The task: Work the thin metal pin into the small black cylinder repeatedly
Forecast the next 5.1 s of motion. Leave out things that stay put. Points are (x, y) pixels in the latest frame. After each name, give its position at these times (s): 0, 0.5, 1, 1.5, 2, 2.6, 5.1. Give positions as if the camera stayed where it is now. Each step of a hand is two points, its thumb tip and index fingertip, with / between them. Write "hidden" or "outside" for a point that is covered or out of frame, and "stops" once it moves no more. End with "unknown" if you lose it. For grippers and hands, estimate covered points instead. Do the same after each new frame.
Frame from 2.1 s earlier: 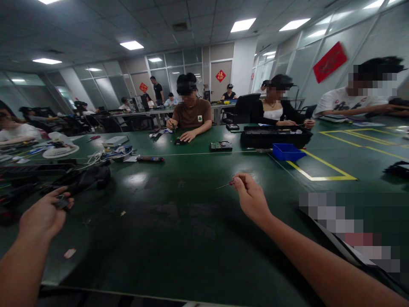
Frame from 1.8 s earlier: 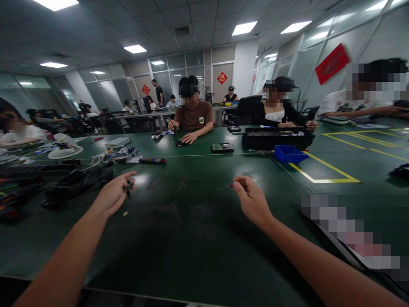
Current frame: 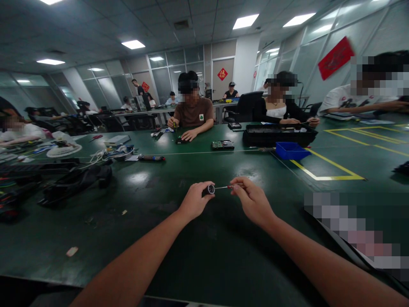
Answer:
small black cylinder: (209, 189) (210, 189) (209, 191) (210, 194) (200, 182) (211, 194) hidden
left hand: (213, 195)/(215, 185) (213, 195)/(216, 184) (212, 196)/(216, 186) (213, 199)/(217, 189) (207, 185)/(206, 176) (215, 196)/(216, 194) (50, 203)/(52, 193)
right hand: (234, 184)/(230, 184) (238, 177)/(234, 181) (241, 176)/(236, 181) (234, 181)/(231, 185) (238, 179)/(235, 182) (239, 179)/(236, 181) (235, 179)/(232, 182)

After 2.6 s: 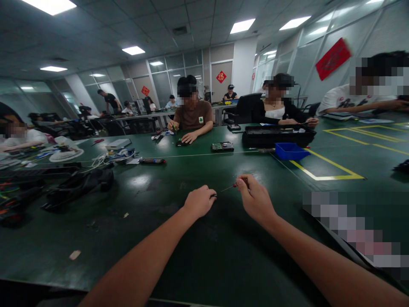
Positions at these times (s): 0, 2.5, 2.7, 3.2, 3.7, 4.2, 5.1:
thin metal pin tool with red handle: (232, 186) (229, 187) (230, 186) (232, 189) (228, 187) (223, 190) (231, 188)
small black cylinder: hidden (42, 216) (75, 201) (197, 183) (206, 194) (207, 192) (209, 195)
left hand: (216, 198)/(216, 196) (53, 207)/(56, 197) (81, 200)/(82, 188) (199, 191)/(201, 179) (210, 202)/(212, 189) (211, 199)/(212, 188) (212, 200)/(216, 189)
right hand: (238, 180)/(235, 182) (235, 181)/(232, 183) (234, 181)/(231, 183) (231, 185)/(231, 189) (236, 183)/(232, 182) (230, 187)/(228, 188) (240, 177)/(236, 182)

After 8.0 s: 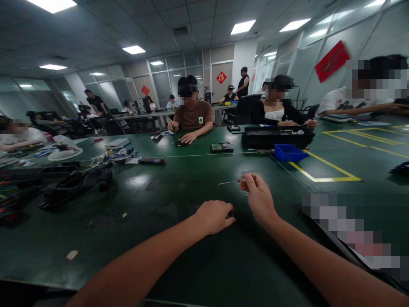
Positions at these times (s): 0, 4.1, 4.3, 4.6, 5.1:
thin metal pin tool with red handle: (234, 181) (231, 183) (231, 184) (230, 184) (232, 195)
small black cylinder: hidden hidden (42, 214) (115, 188) (202, 188)
right hand: (246, 174)/(242, 177) (243, 176)/(238, 179) (242, 177)/(237, 180) (238, 178)/(235, 180) (237, 181)/(235, 187)

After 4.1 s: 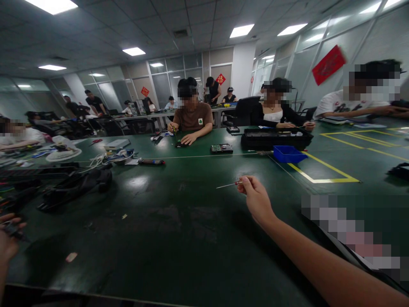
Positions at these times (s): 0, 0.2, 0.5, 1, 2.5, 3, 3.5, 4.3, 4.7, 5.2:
thin metal pin tool with red handle: (231, 184) (231, 185) (230, 184) (232, 195) (227, 191) (228, 189) (226, 189) (226, 192) (228, 190) (225, 188)
small black cylinder: hidden (40, 215) (115, 189) (202, 189) (208, 196) stops
right hand: (243, 177)/(238, 180) (242, 178)/(237, 180) (238, 179)/(235, 181) (237, 182)/(235, 188) (232, 185)/(231, 185) (237, 180)/(233, 185) (233, 183)/(231, 188) (232, 184)/(228, 189) (237, 178)/(234, 185) (233, 181)/(230, 185)

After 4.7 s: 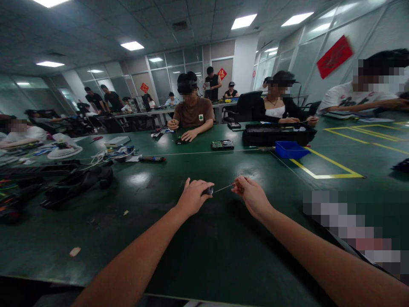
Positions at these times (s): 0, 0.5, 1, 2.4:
left hand: (210, 195)/(214, 186) (212, 198)/(215, 187) (211, 196)/(212, 186) (206, 192)/(206, 186)

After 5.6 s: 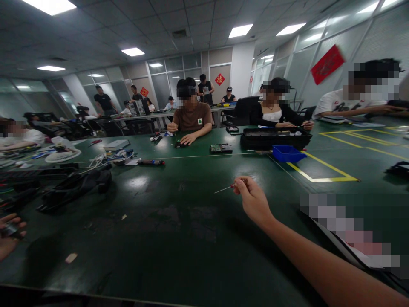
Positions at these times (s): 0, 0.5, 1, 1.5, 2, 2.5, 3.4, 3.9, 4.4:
small black cylinder: hidden hidden hidden (177, 184) (203, 193) (206, 196) stops
right hand: (238, 179)/(234, 184) (237, 180)/(233, 184) (238, 180)/(234, 183) (235, 181)/(233, 188) (237, 182)/(232, 183) (232, 185)/(228, 185) (231, 186)/(227, 189) (238, 179)/(235, 185) (233, 181)/(231, 186)

